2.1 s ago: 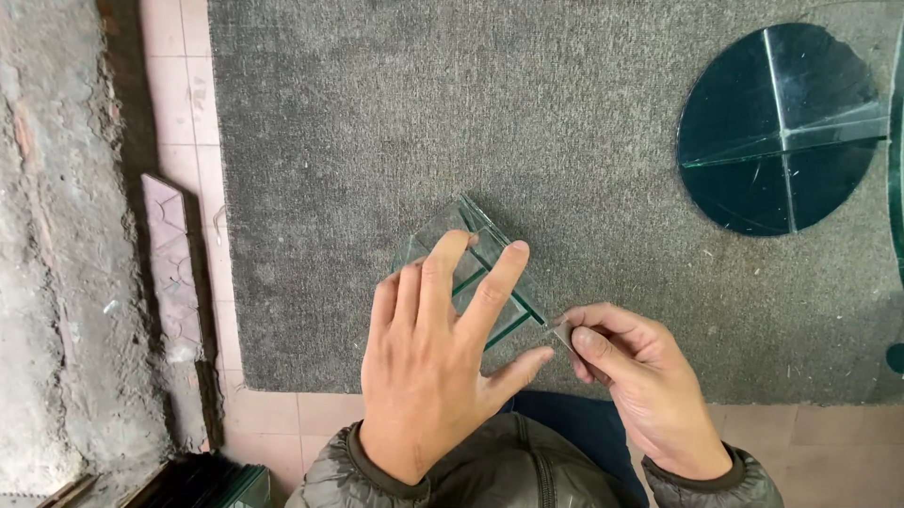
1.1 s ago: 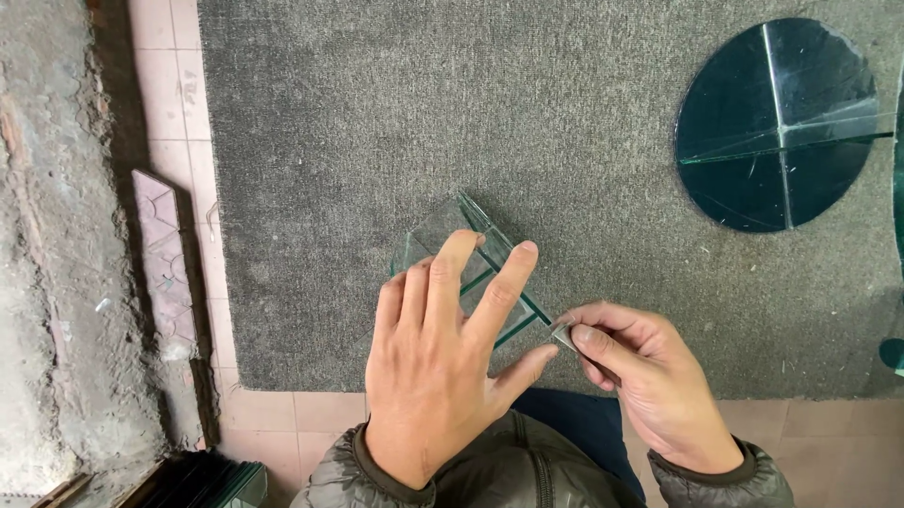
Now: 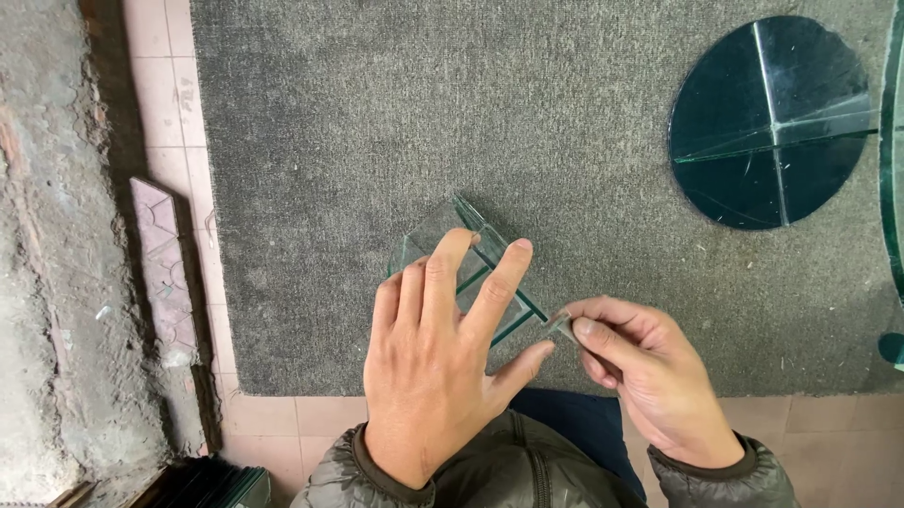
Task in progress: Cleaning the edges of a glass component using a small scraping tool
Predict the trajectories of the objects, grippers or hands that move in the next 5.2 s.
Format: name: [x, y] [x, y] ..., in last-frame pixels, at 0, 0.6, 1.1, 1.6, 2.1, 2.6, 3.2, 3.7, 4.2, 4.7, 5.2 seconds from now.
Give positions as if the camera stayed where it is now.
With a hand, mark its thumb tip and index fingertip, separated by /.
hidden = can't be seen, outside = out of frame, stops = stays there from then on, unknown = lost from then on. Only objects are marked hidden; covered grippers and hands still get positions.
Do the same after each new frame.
small clear glass assembly: [470, 282] [471, 279] [465, 270] [457, 299] [474, 320] [488, 305] [488, 305] [518, 377] [555, 434] [553, 424] [555, 422]
thin metal scraper blade: [564, 329] [562, 332] [556, 319] [556, 315] [573, 318] outside [673, 426] [671, 395] [592, 426] [590, 422] [598, 423]
left hand: [556, 335]/[521, 245] [555, 332]/[521, 241] [554, 315]/[515, 227] [455, 278]/[429, 232] [426, 340]/[418, 364] outside [523, 417]/[534, 358] [556, 487]/[519, 396] outside/[546, 456] outside/[547, 432] outside/[548, 430]
right hand: [577, 325]/[558, 316] [575, 326]/[553, 321] [564, 311]/[542, 304] [562, 315]/[545, 298] [583, 321]/[570, 318] outside [688, 440]/[674, 433] [679, 390]/[660, 381] [576, 405]/[573, 404] [573, 402]/[579, 412] [580, 403]/[576, 403]

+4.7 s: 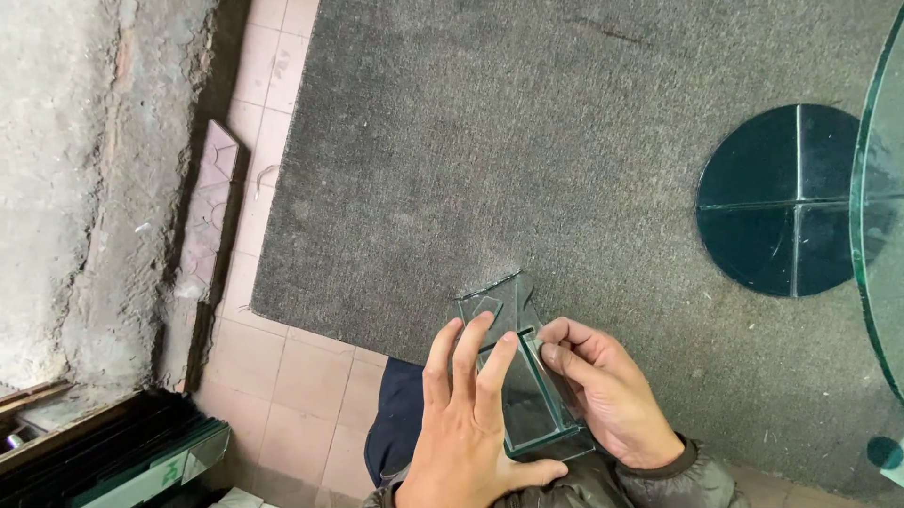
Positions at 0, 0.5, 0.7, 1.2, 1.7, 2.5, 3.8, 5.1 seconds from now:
right hand: [541, 347]/[543, 356] [547, 351]/[543, 350] [544, 355]/[542, 354] [541, 340]/[537, 337] [539, 343]/[534, 343] [540, 342]/[535, 341] [543, 336]/[538, 337] [543, 345]/[541, 345]

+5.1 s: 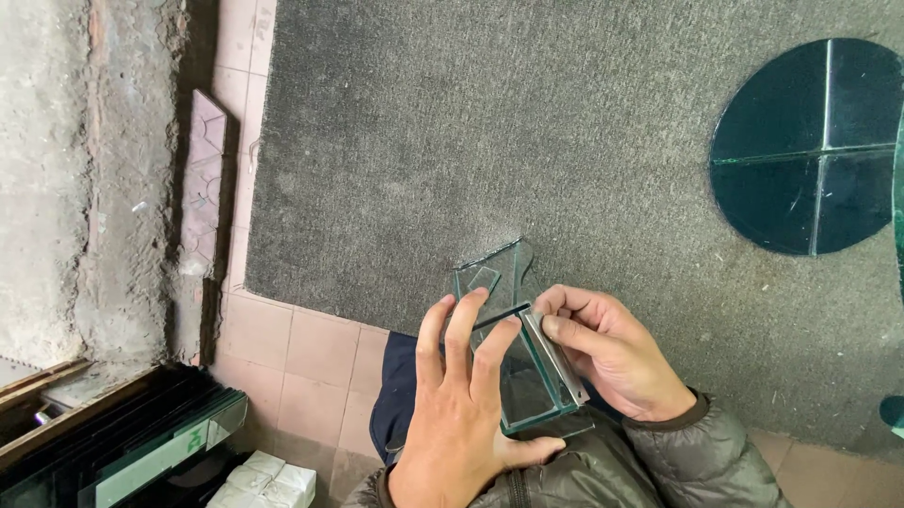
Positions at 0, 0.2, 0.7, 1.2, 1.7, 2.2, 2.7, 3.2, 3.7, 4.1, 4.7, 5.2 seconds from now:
thin metal scraper blade: [555, 354] [556, 354] [555, 353] [553, 351] [555, 352] [556, 351] [553, 351] [552, 345] [550, 344] stops
right hand: [541, 323]/[539, 323] [542, 321]/[540, 324] [540, 319]/[538, 324] [536, 319]/[536, 319] [537, 319]/[534, 317] [538, 313]/[539, 320] [535, 309]/[535, 317] [535, 309]/[533, 316] [536, 307]/[533, 314] [540, 306]/[538, 318] [543, 312]/[539, 319] [540, 303]/[536, 315]

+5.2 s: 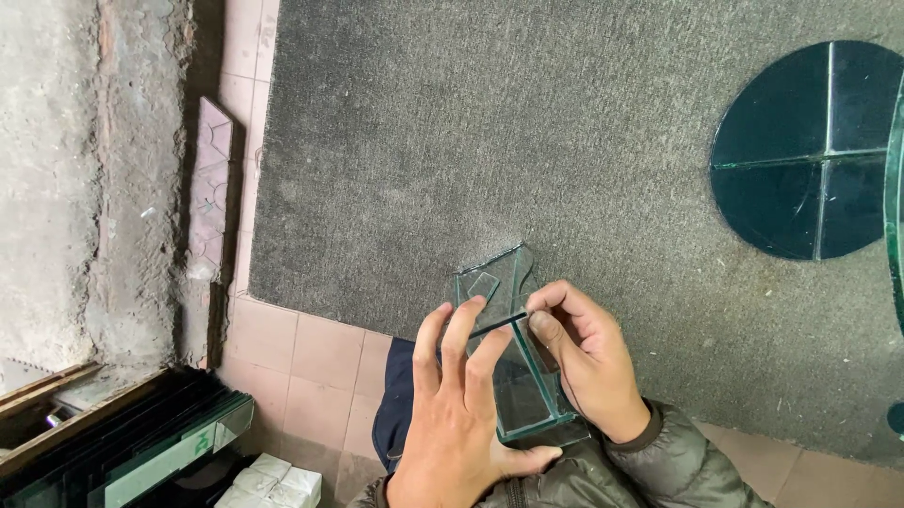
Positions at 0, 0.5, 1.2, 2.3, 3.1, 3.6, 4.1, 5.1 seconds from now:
thin metal scraper blade: [542, 349] [543, 340] [557, 341] [579, 356] [589, 377] [550, 330] [544, 323] [552, 337]
left hand: [561, 449]/[501, 333] [557, 452]/[503, 333] [567, 443]/[505, 334] [571, 423]/[508, 333] stops
right hand: [536, 313]/[533, 324] [539, 308]/[533, 317] [545, 307]/[537, 319] [570, 335]/[560, 335] [576, 360]/[573, 366] [530, 300]/[524, 301] [525, 303]/[515, 302] [533, 317]/[523, 314]

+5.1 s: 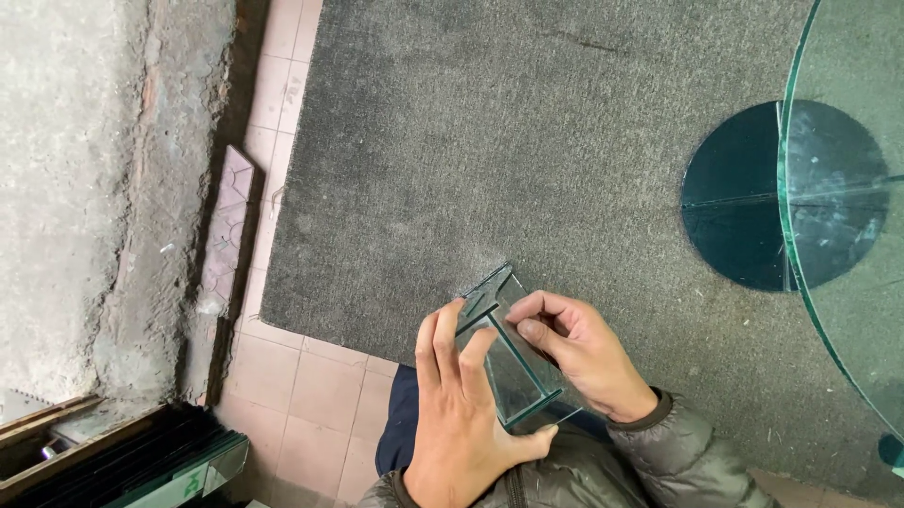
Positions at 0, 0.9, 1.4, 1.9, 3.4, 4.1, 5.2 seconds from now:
right hand: [517, 324]/[509, 323] [520, 312]/[507, 317] [516, 314]/[510, 323] [518, 311]/[512, 318] [519, 324]/[499, 318] [522, 323]/[519, 328] [539, 326]/[536, 321]

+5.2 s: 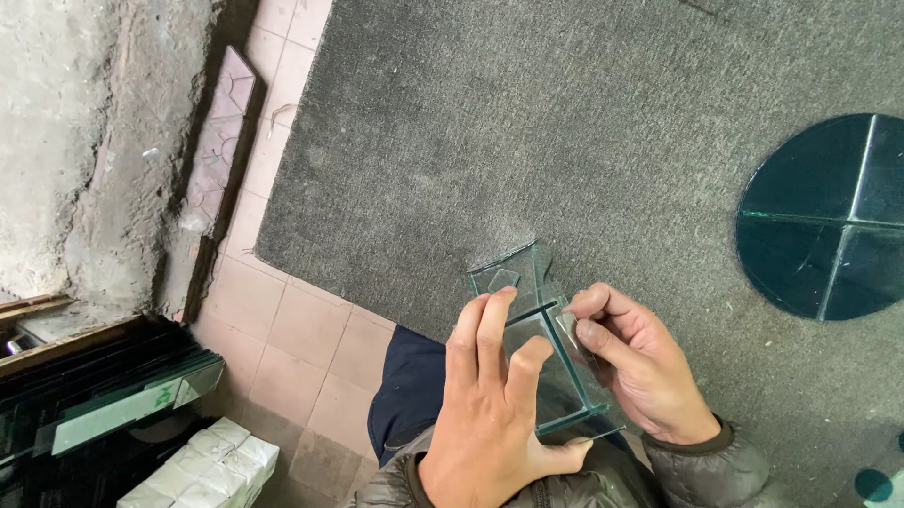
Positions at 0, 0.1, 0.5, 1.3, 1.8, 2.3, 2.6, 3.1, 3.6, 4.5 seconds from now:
small clear glass assembly: [548, 353] [549, 353] [548, 350] [549, 348] [548, 348] [549, 349] [549, 349] [548, 348] [525, 341] [521, 344]
thin metal scraper blade: [579, 341] [577, 346] [579, 349] [578, 344] [577, 344] [574, 337] [572, 335] [572, 333] [610, 329] [594, 325]
left hand: [580, 443]/[542, 346] [581, 441]/[542, 344] [581, 439]/[541, 342] [580, 439]/[541, 347] [579, 441]/[541, 348] [583, 440]/[540, 346] [583, 441]/[540, 345] [581, 438]/[539, 344] [525, 434]/[527, 330] [510, 440]/[531, 327]
right hand: [580, 325]/[576, 318] [575, 329]/[574, 326] [575, 329]/[568, 323] [574, 326]/[569, 320] [573, 328]/[571, 322] [571, 323]/[568, 325] [572, 320]/[566, 316] [567, 318]/[569, 322] [600, 313]/[585, 312] [575, 311]/[582, 324]

